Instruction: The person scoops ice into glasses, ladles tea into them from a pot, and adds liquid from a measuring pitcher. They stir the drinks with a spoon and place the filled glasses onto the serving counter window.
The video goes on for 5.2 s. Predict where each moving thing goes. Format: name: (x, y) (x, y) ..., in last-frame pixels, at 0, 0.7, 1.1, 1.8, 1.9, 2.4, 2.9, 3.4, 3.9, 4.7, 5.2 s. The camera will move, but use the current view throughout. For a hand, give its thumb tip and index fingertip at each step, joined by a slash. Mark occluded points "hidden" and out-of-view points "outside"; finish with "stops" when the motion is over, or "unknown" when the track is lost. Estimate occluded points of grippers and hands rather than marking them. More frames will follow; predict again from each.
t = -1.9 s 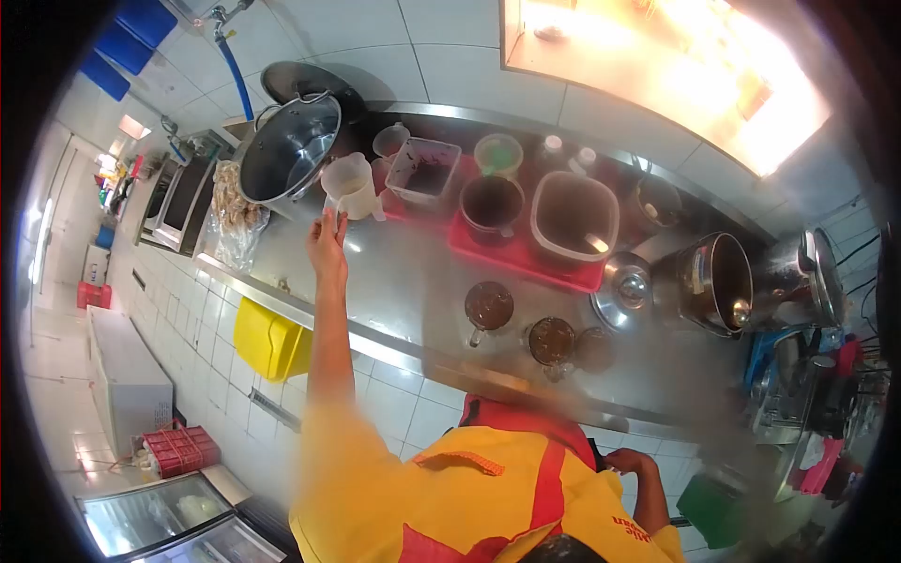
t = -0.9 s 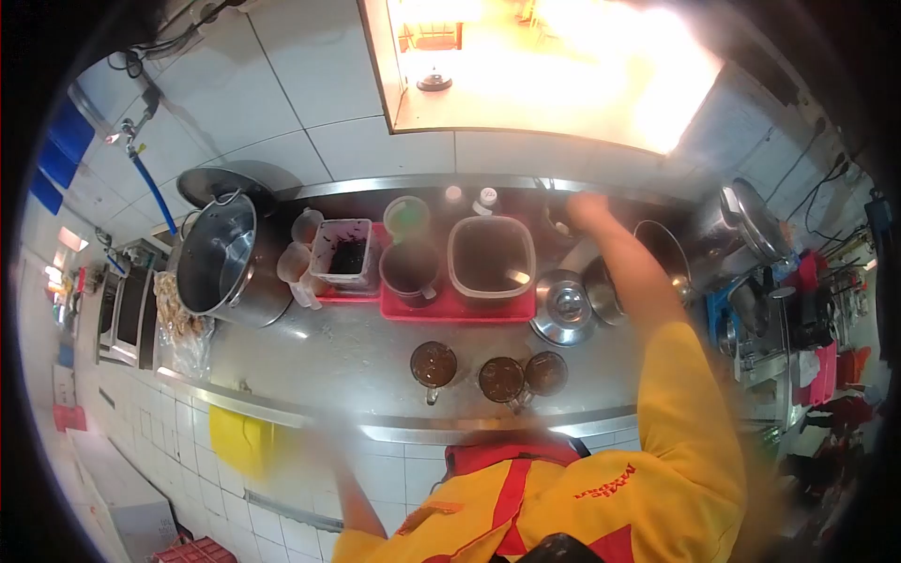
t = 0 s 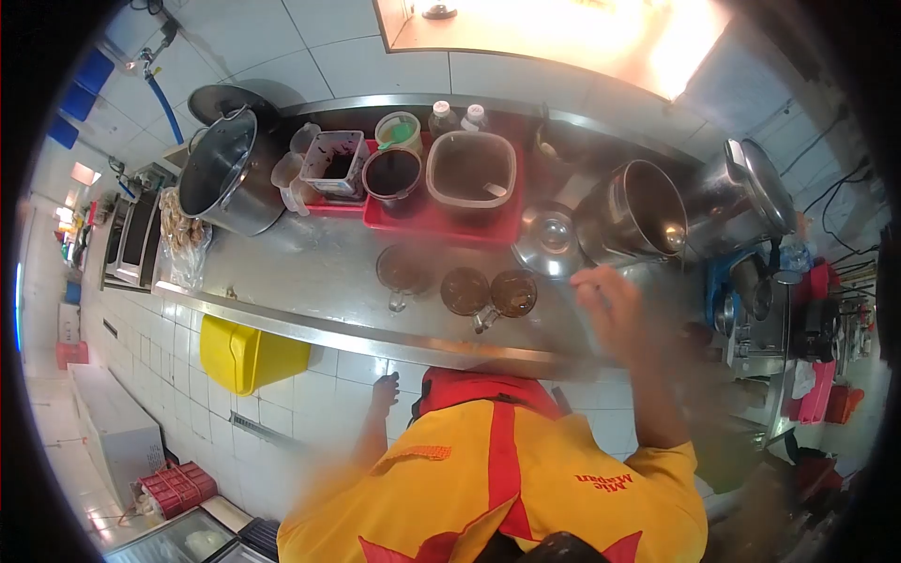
long metal spoon: (559, 280) (525, 288) (534, 281) (533, 282) (519, 281) (527, 283) (529, 281) (525, 282) (473, 282) (478, 279) (463, 277)
right hand: (583, 289)/(579, 281) (539, 281)/(537, 281) (545, 278)/(540, 280) (549, 277)/(545, 282) (538, 280)/(534, 281) (542, 277)/(539, 278) (543, 276)/(539, 280) (541, 280)/(537, 281) (482, 274)/(482, 276) (483, 268)/(483, 271) (477, 260)/(479, 263)

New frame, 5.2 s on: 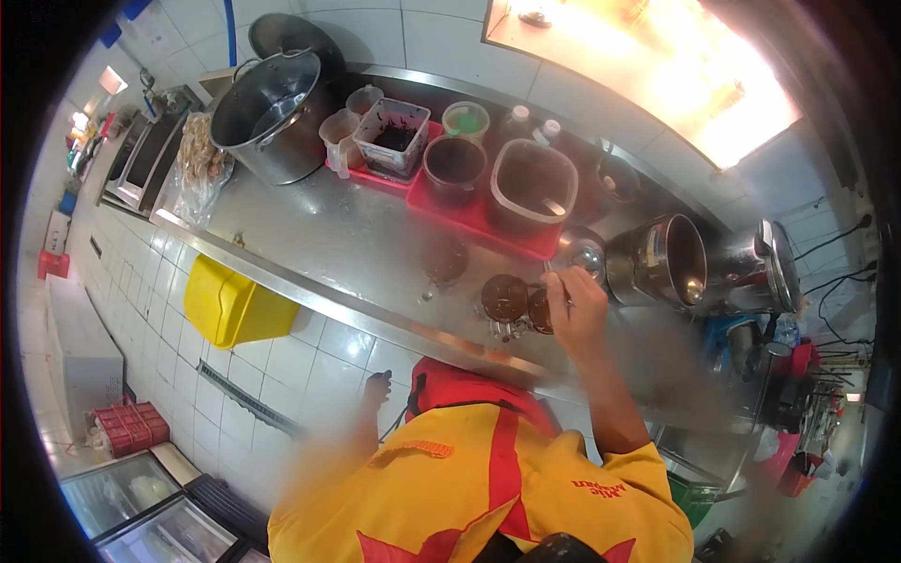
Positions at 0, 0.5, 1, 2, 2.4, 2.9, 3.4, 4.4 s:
long metal spoon: (535, 287) (466, 245) (450, 248) (535, 251) (590, 317) (593, 317) (602, 321) outside
left hand: (390, 373)/(390, 376) (388, 373)/(388, 375) (384, 378)/(385, 382) (388, 370)/(388, 374) (393, 375)/(394, 379) (406, 391)/(405, 392) (433, 420)/(443, 405) outside
right hand: (554, 275)/(552, 278) (480, 249)/(477, 244) (460, 236)/(463, 243) (575, 258)/(565, 254) (644, 318)/(628, 319) (643, 316)/(628, 317) (658, 309)/(644, 311) unknown

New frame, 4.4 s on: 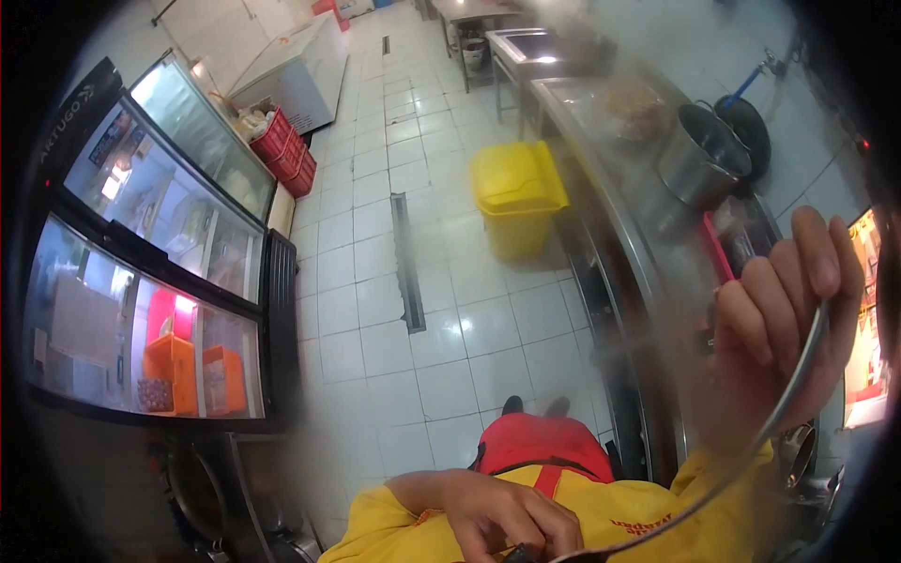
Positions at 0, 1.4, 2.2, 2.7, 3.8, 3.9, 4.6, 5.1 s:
long metal spoon: (746, 453) (764, 399) (766, 400) (762, 405) (765, 370) (753, 360) outside (638, 362)
left hand: outside/(511, 561) (598, 354)/(591, 360) (716, 350)/(714, 354) (678, 366)/(677, 370) (635, 532)/(644, 537) outside outside (609, 554)/(616, 552)
right hand: (837, 218)/(825, 282) (783, 428)/(777, 421) (786, 425)/(780, 418) (782, 432)/(778, 424) (820, 377)/(812, 373) (828, 349)/(816, 349) (874, 297)/(820, 430) (653, 344)/(655, 354)

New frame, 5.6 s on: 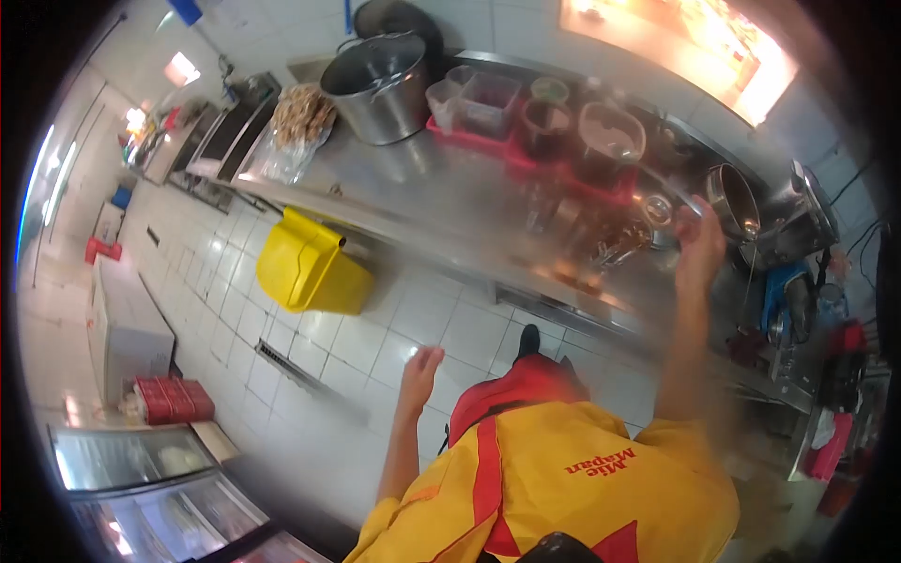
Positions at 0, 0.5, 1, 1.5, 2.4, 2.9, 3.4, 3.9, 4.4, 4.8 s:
long metal spoon: (662, 182) (675, 135) hidden hidden hidden hidden hidden hidden hidden hidden
glass mug of iced tea: (543, 204) (543, 204) (543, 204) (543, 204) (543, 204) (536, 190) (632, 74) (729, 64) (740, 76) (742, 75)
left hand: (438, 352)/(441, 354) (430, 387)/(432, 393) (431, 418)/(434, 421) (470, 421)/(463, 425) (428, 339)/(429, 342) (432, 395)/(427, 397) (418, 353)/(420, 355) (431, 347)/(430, 354) (426, 347)/(428, 355) (424, 363)/(425, 370)
right hand: (709, 208)/(697, 197) (697, 126)/(692, 124) (603, 25)/(614, 14) (580, 12)/outside (539, 224)/(539, 225) (531, 210)/(530, 220) (651, 76)/(653, 83) (726, 55)/(729, 62) (743, 69)/(740, 77) (673, 235)/(665, 233)

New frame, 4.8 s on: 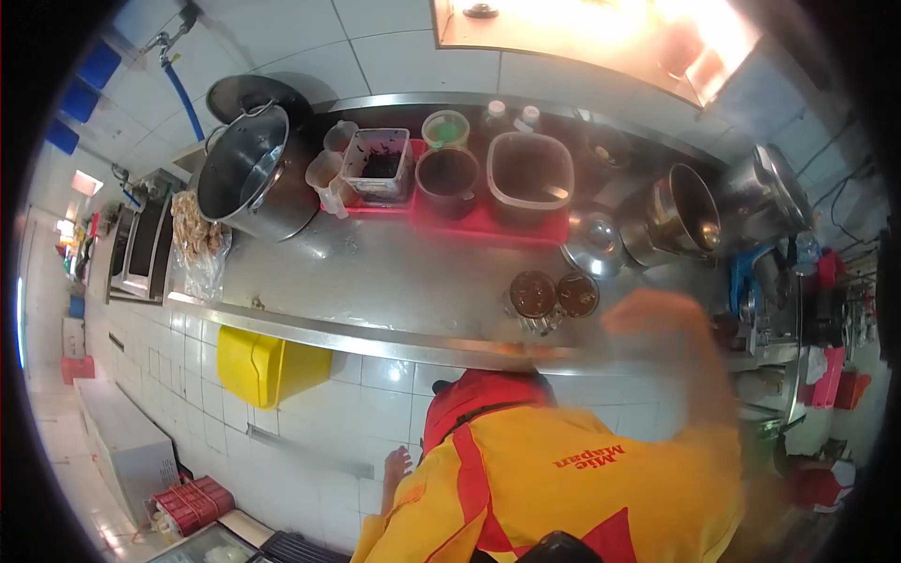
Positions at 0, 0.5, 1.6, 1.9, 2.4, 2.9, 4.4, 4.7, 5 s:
glass mug of iced tea: (531, 296) (531, 296) (570, 43) (555, 4) outside stops
glass mug of iced tea: (574, 296) (574, 296) (629, 39) (599, 5) (587, 0) (587, 12) stops
left hand: (401, 445)/(404, 448) (378, 415)/(381, 414) (402, 439)/(405, 440) (409, 464)/(409, 464) (416, 471)/(420, 472) (432, 441)/(419, 439) (446, 399)/(452, 401) (515, 402)/(517, 404) (605, 415)/(601, 419)
right hand: (619, 332)/(611, 317) (533, 327)/(524, 327) (600, 46)/(592, 57) outside/(557, 6) outside (552, 70)/(542, 69) (549, 497)/(546, 500) (592, 486)/(584, 487) (607, 516)/(602, 515)

